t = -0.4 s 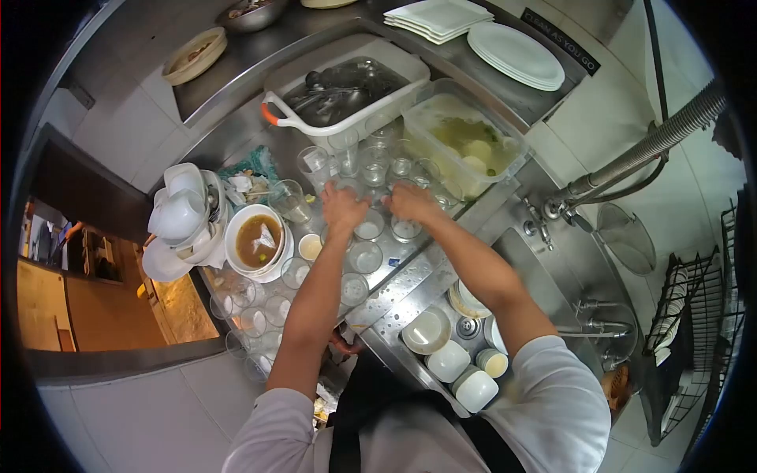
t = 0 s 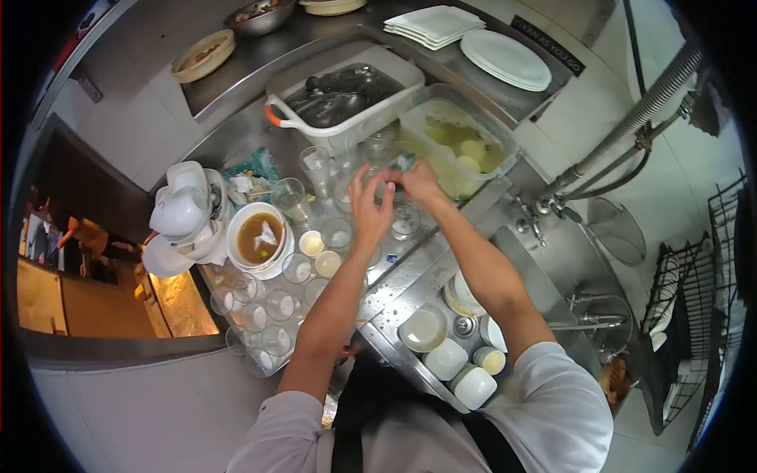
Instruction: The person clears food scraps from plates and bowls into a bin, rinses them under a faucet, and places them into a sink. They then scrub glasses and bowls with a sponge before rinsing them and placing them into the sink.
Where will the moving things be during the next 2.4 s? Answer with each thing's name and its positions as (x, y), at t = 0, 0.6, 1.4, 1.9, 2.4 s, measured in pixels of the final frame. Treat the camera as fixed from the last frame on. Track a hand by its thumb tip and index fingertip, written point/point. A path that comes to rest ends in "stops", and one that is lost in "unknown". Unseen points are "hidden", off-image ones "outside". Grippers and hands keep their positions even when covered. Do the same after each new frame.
clear drinking glass: (382, 187) (403, 162) (454, 205) (453, 184) hidden
blue-green sponge: (405, 163) (463, 135) (467, 191) (471, 139) (372, 155)
left hand: (390, 183)/(382, 174) (415, 163)/(405, 160) (449, 201)/(446, 192) (457, 187)/(450, 176) (437, 214)/(432, 193)
right hand: (386, 180)/(393, 175) (458, 133)/(465, 131) (451, 199)/(451, 193) (463, 137)/(469, 137) (388, 159)/(375, 146)

